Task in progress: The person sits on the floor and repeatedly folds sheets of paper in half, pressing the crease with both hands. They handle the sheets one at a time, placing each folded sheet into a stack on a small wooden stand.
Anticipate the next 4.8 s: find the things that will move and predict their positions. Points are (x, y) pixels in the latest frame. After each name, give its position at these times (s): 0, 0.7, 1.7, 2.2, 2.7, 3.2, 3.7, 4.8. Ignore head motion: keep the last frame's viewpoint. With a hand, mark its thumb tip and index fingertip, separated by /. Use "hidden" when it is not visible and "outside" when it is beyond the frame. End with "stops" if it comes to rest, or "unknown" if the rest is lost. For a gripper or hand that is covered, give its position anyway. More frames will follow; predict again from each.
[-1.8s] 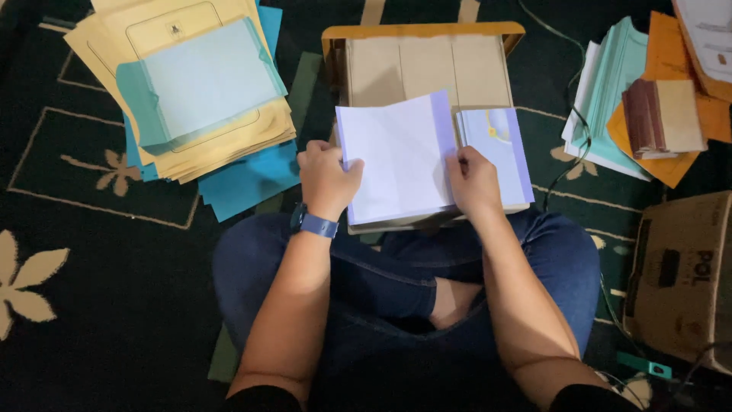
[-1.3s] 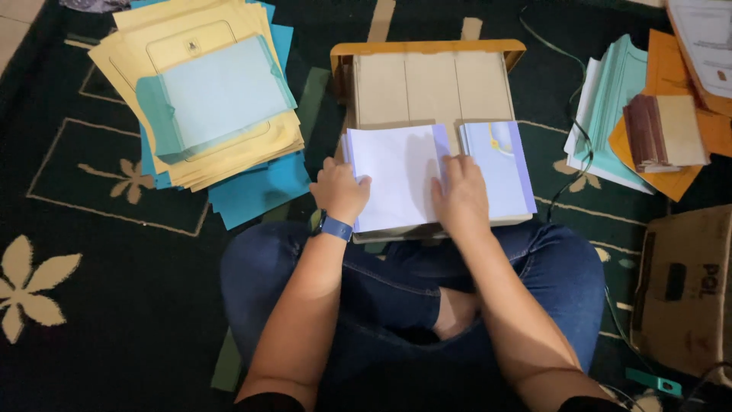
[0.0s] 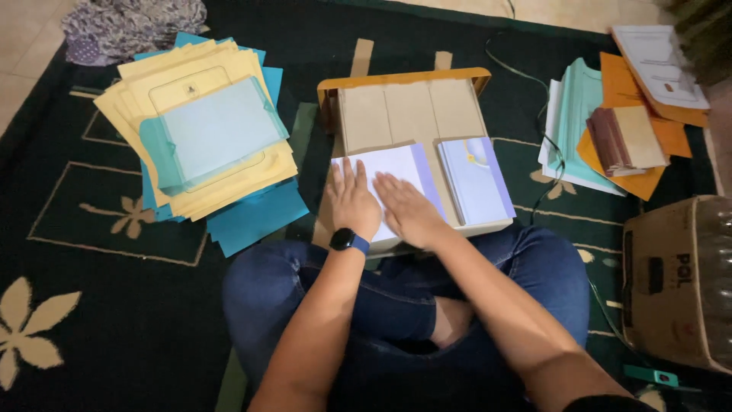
lavender folded paper card: (387, 183) (405, 177) (383, 171) (383, 171) (383, 171) (383, 171) (383, 171) hidden
lavender folded paper card: (476, 181) (476, 181) (474, 174) (409, 173) (421, 214) (412, 168) (396, 181) (387, 188)
left hand: (364, 194)/(359, 163) (359, 195)/(359, 163) (371, 187)/(362, 165) (414, 179)/(410, 174) (402, 201)/(398, 181) (402, 174)/(391, 164) (365, 191)/(356, 197) (381, 188)/(381, 163)
right hand: (389, 212)/(375, 181) (401, 229)/(382, 199) (454, 192)/(474, 186) (420, 202)/(421, 205) (441, 203)/(424, 193) (418, 180)/(414, 188) (429, 176)/(434, 171) (388, 173)/(389, 149)

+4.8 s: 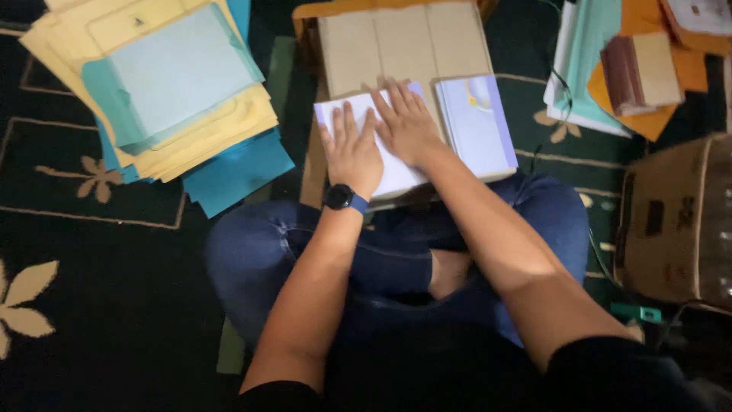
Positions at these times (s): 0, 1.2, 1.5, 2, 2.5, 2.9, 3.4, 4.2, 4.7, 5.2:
lavender folded paper card: (476, 126) (476, 126) (476, 126) (484, 119) (482, 118) (483, 116) (385, 117) (387, 121) (391, 130) (386, 135)
left hand: (370, 140)/(370, 110) (376, 138)/(365, 108) (376, 139)/(365, 109) (378, 141)/(368, 110) (378, 140)/(367, 109) (377, 138)/(367, 107) (372, 135)/(368, 122) (339, 123)/(330, 111) (343, 117)/(332, 111) (349, 130)/(321, 101)
right hand: (378, 122)/(378, 92) (452, 138)/(477, 124) (453, 142)/(479, 127) (453, 145)/(501, 118) (448, 152)/(489, 112) (466, 138)/(480, 139) (402, 158)/(398, 131) (441, 132)/(438, 139) (437, 139)/(440, 141) (390, 167)/(384, 135)

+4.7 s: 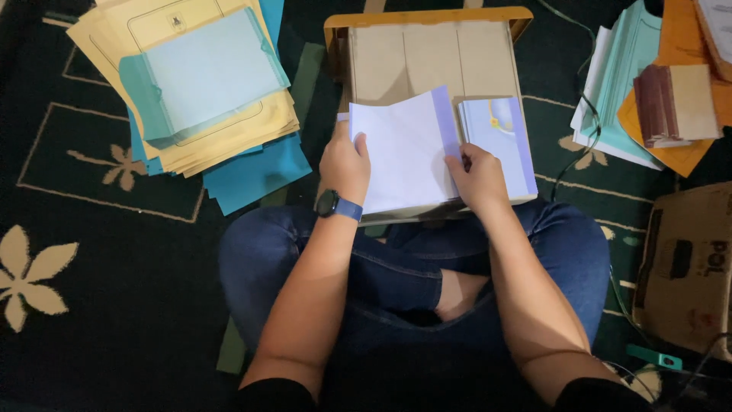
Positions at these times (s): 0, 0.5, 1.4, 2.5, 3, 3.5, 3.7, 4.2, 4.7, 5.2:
lavender folded paper card: (404, 152) (399, 156) (400, 158) (361, 142) (361, 142) (361, 142) (361, 142) hidden hidden hidden
lavender folded paper card: (499, 147) (499, 147) (499, 147) (497, 141) (437, 142) (423, 143) (414, 140) (404, 151) (402, 156) (398, 164)
left hand: (361, 134)/(351, 128) (367, 146)/(341, 118) (358, 149)/(353, 121) (387, 151)/(373, 132) (407, 149)/(413, 142) (431, 148)/(406, 120) (393, 152)/(381, 122) (359, 150)/(355, 150) (364, 159)/(346, 145) (367, 159)/(364, 133)
right hand: (452, 160)/(454, 161) (404, 184)/(400, 153) (407, 199)/(391, 168) (467, 159)/(490, 148) (411, 179)/(410, 181) (433, 168)/(430, 179) (449, 158)/(443, 170) (457, 156)/(457, 164) (406, 188)/(400, 160) (391, 151)/(385, 118)

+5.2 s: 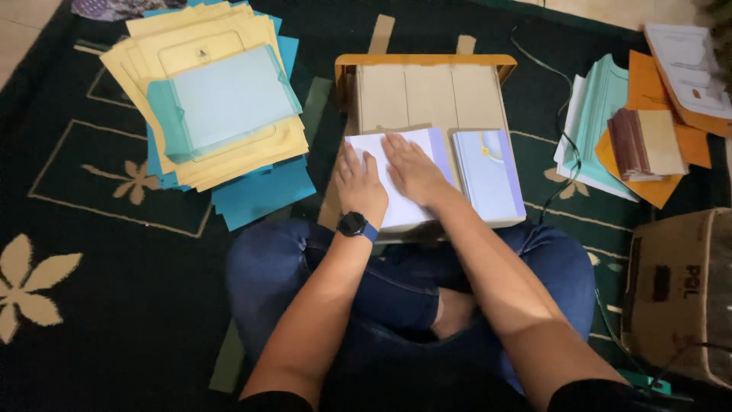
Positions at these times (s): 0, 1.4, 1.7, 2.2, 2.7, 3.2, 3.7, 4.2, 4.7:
lavender folded paper card: (488, 175) (488, 175) (488, 175) (488, 175) (488, 175) (489, 156) stops
left hand: (369, 177)/(366, 153) (384, 166)/(373, 143) (386, 166)/(378, 146) (387, 164)/(384, 149) (388, 164)/(386, 150) stops
right hand: (391, 169)/(385, 139) (469, 178)/(489, 163) (467, 181)/(487, 165) (463, 183)/(484, 172) (460, 186)/(502, 160) (467, 181)/(493, 177) (470, 188)/(492, 184) (468, 184)/(491, 186) (481, 187)/(487, 190)

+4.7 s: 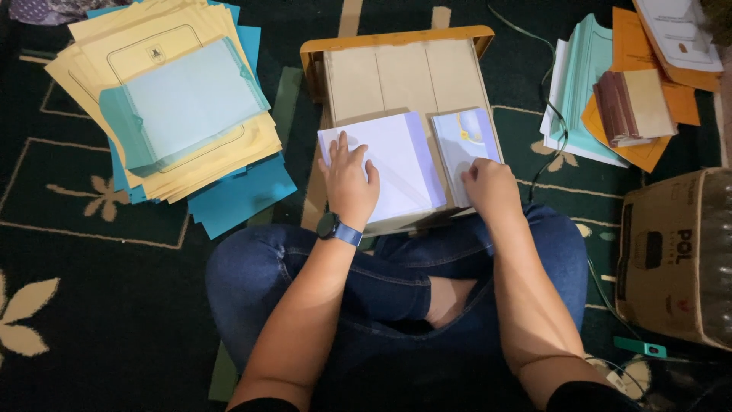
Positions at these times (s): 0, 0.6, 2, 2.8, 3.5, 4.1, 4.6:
lavender folded paper card: (469, 153) (472, 153) (384, 148) (382, 168) (363, 170) stops
left hand: (366, 163)/(365, 148) (369, 162)/(366, 147) (356, 150)/(350, 152) (343, 168)/(334, 169) (347, 163)/(332, 135) (342, 169)/(331, 135) (357, 177)/(330, 135)
right hand: (466, 177)/(473, 180) (458, 170)/(463, 174) (438, 156)/(434, 163) (433, 169)/(447, 148) (385, 197)/(376, 165) (378, 195)/(363, 163) (365, 179)/(359, 143)

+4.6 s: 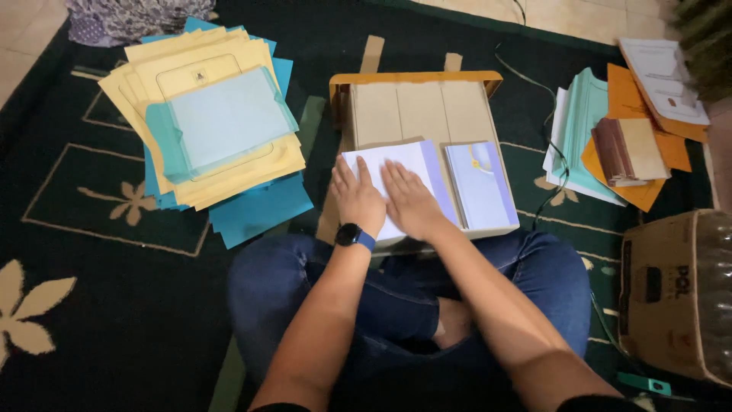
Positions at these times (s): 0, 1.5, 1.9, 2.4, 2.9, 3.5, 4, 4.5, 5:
lavender folded paper card: (397, 190) (375, 153) (375, 153) (375, 153) (375, 153) (375, 153) hidden hidden hidden
lavender folded paper card: (480, 185) (467, 170) (407, 171) (414, 177) (408, 174) (407, 187) (404, 189) stops
left hand: (379, 199)/(358, 160) (423, 186)/(429, 181) (398, 167)/(390, 158) (434, 188)/(414, 177) (377, 177)/(367, 180) (379, 192)/(365, 190) (382, 193)/(366, 174) (381, 192)/(366, 177) (389, 185)/(350, 162)
right hand: (386, 200)/(383, 169) (476, 184)/(477, 177) (435, 188)/(446, 170) (428, 196)/(431, 209) (458, 177)/(459, 186) (444, 197)/(464, 171) (407, 210)/(395, 180) (402, 223)/(393, 192) (429, 202)/(442, 177)

